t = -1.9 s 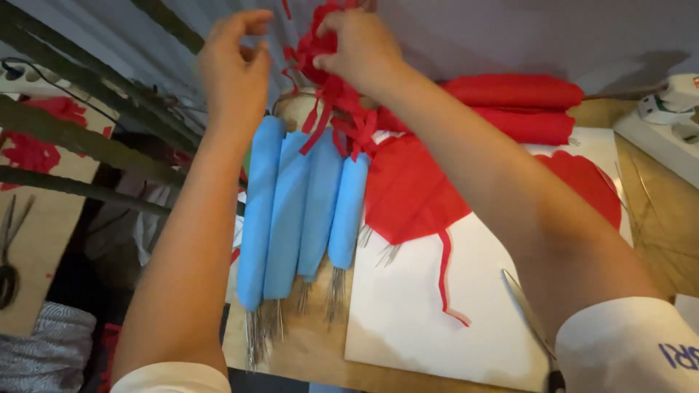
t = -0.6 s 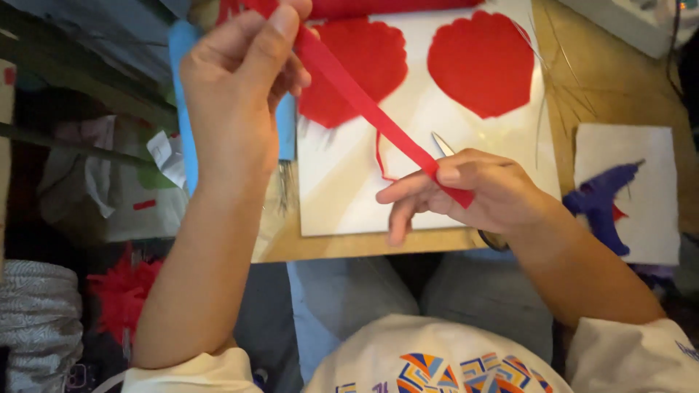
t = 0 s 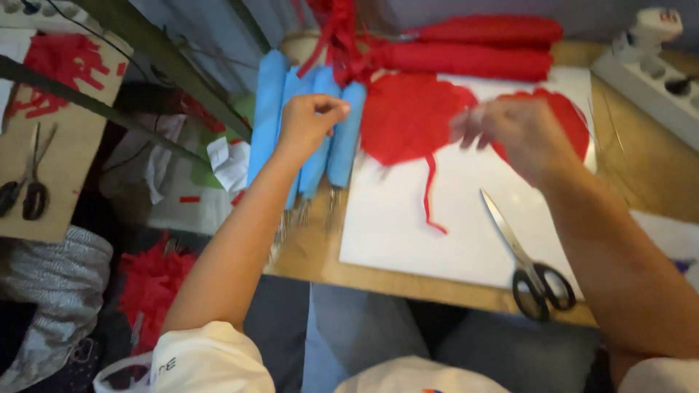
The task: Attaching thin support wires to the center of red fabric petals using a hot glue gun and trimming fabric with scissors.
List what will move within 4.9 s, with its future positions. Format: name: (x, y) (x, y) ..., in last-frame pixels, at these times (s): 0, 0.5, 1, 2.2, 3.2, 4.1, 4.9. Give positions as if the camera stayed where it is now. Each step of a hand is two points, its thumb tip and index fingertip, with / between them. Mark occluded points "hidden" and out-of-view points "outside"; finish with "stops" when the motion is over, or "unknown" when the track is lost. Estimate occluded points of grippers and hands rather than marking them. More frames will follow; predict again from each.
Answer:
bundle of red fabric strips: (336, 38) (326, 2) (335, 17) (334, 4) (347, 63) stops
red fabric strip: hidden hidden hidden (359, 33) (422, 78) (511, 272) (461, 269)
left hand: (345, 106)/(345, 102) (292, 6)/outside (304, 4)/outside (339, 11)/(351, 11) (400, 52)/(404, 52) (468, 297)/(471, 251) (472, 266)/(473, 237)
right hand: (473, 118)/(456, 127) outside outside (384, 53)/(385, 65) (424, 99)/(443, 113) (552, 302)/(552, 297) (462, 277)/(466, 246)

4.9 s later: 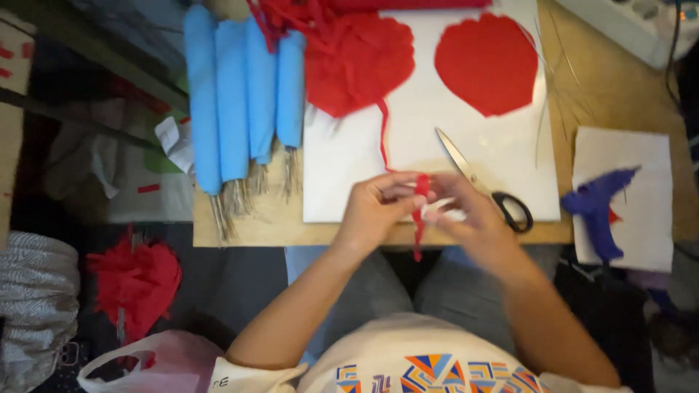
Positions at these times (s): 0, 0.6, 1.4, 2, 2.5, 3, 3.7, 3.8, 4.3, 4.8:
bundle of red fabric strips: (286, 16) (286, 16) outside (285, 46) stops
red fabric strip: (421, 210) (415, 204) (418, 205) (432, 229) (425, 271) (378, 259) (298, 288) hidden hidden hidden
left hand: (430, 204)/(428, 176) (334, 58)/(359, 18) (255, 5)/(263, 9) (357, 201)/(369, 175) (425, 266)/(423, 241) (376, 225)/(394, 220) (366, 288)/(361, 293) (347, 273)/(346, 278) (314, 264)/(314, 263) (320, 251)/(322, 250)
right hand: (423, 217)/(425, 186) (416, 190)/(410, 199) (419, 189)/(412, 198) (430, 223)/(426, 228) (424, 259)/(422, 261) (384, 293)/(388, 301) (379, 286)/(389, 283) stops

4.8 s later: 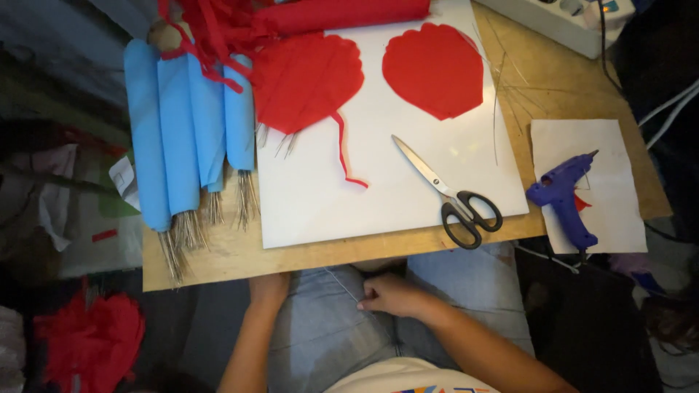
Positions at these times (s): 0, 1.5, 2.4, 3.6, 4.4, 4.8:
red fabric strip: hidden (314, 252) (364, 239) (359, 274) (298, 265) (301, 272)
crinkled red fabric strip: (342, 151) (344, 172) (352, 175) (335, 169) stops
left hand: (291, 276)/(293, 274) (307, 217)/(320, 210) (360, 178)/(362, 146) (362, 246)/(363, 244) (300, 227)/(310, 231) (304, 233)/(311, 236)
right hand: (360, 305)/(371, 302) (356, 199)/(360, 201) (372, 276)/(374, 277) (367, 320)/(370, 323) (364, 342)/(365, 344) (352, 249)/(352, 238)

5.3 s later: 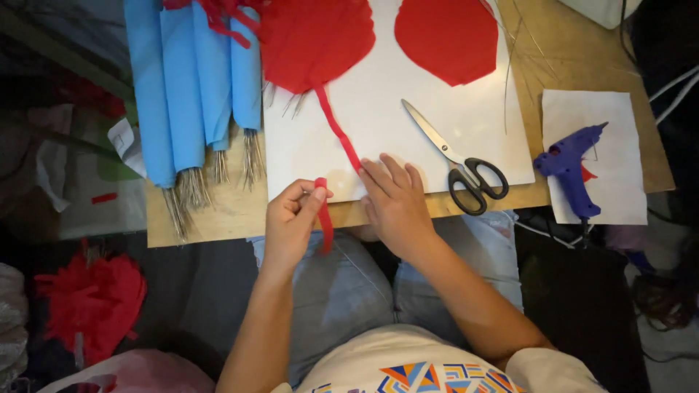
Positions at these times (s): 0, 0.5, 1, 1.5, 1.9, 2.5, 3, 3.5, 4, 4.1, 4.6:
red fabric strip: (324, 216) (328, 219) (334, 218) (336, 222) (336, 223) (347, 217) (333, 228) (341, 217) (369, 230) stops
crinkled red fabric strip: (337, 129) (342, 147) (336, 141) (336, 142) (336, 141) (339, 151) (337, 148) (382, 199) (380, 221) (384, 220) (370, 215)
left hand: (322, 191)/(329, 195) (330, 194)/(331, 216) (336, 197)/(335, 221) (342, 197)/(338, 224) (342, 197)/(337, 225) (341, 194)/(345, 215) (325, 190)/(335, 212) (334, 191)/(349, 200) (379, 212)/(384, 199) (381, 214)/(386, 200) (377, 210)/(380, 208)
right hand: (366, 201)/(360, 173) (363, 203)/(357, 181) (360, 212)/(351, 183) (360, 216)/(352, 183) (360, 216)/(352, 184) (364, 220)/(359, 191) (356, 171)/(362, 169) (385, 188)/(385, 186) (378, 212)/(382, 204) (375, 217)/(377, 210) (368, 238)/(372, 234)

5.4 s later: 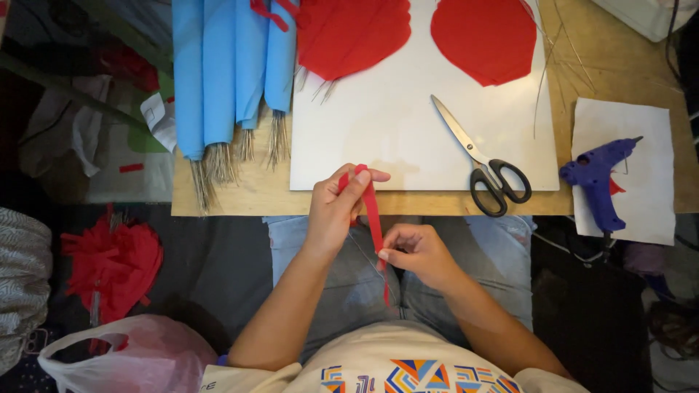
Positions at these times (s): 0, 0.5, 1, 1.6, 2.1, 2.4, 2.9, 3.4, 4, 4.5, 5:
red fabric strip: (345, 183) (364, 192) (383, 229) (404, 230) (388, 227) (396, 232) (395, 223) (403, 218) (403, 261) (413, 251) (397, 205)
crinkled red fabric strip: (376, 227) (385, 230) (411, 223) (416, 264) (432, 229) (428, 228) (425, 218) (431, 222) (469, 232) (481, 198) (470, 260)
left hand: (368, 173)/(385, 174) (389, 184)/(408, 187) (417, 221)/(421, 234) (437, 252)/(428, 237) (433, 240)/(429, 224) (432, 235)/(429, 226) (423, 223)/(421, 217) (436, 232)/(431, 224) (426, 286)/(423, 285) (431, 258)/(418, 277) (395, 157)/(442, 162)
right hand: (372, 258)/(378, 252) (381, 251)/(384, 249) (425, 237)/(420, 224) (429, 257)/(436, 251) (432, 227)/(434, 226) (435, 223)/(429, 221) (478, 197)/(472, 197) (449, 191)/(449, 193) (523, 173)/(517, 175) (555, 130)/(550, 131) (486, 270)/(483, 270)

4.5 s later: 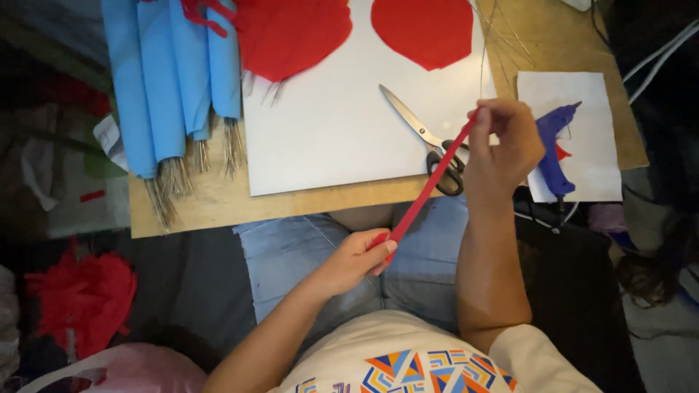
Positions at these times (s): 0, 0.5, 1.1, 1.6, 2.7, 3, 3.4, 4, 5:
red fabric strip: (378, 241) (351, 197) (387, 193) (390, 192) (397, 208) (371, 297) (380, 279) stops
crinkled red fabric strip: (433, 180) (423, 241) (391, 177) (396, 188) (400, 216) (374, 299) (382, 283) stops
left hand: (396, 246)/(386, 266) (340, 150)/(390, 150) (390, 203)/(413, 187) (389, 211)/(385, 232) (358, 241)/(373, 233) (361, 237)/(374, 232) (360, 221)/(376, 219) (361, 221)/(378, 218) (369, 221)/(381, 220)
right hand: (488, 106)/(485, 108) (438, 248)/(436, 249) (388, 171)/(394, 166) (385, 190)/(392, 183) (401, 200)/(401, 199) (366, 301)/(365, 297) (365, 279)/(367, 272) (367, 279)/(369, 273) (371, 278)/(371, 273)

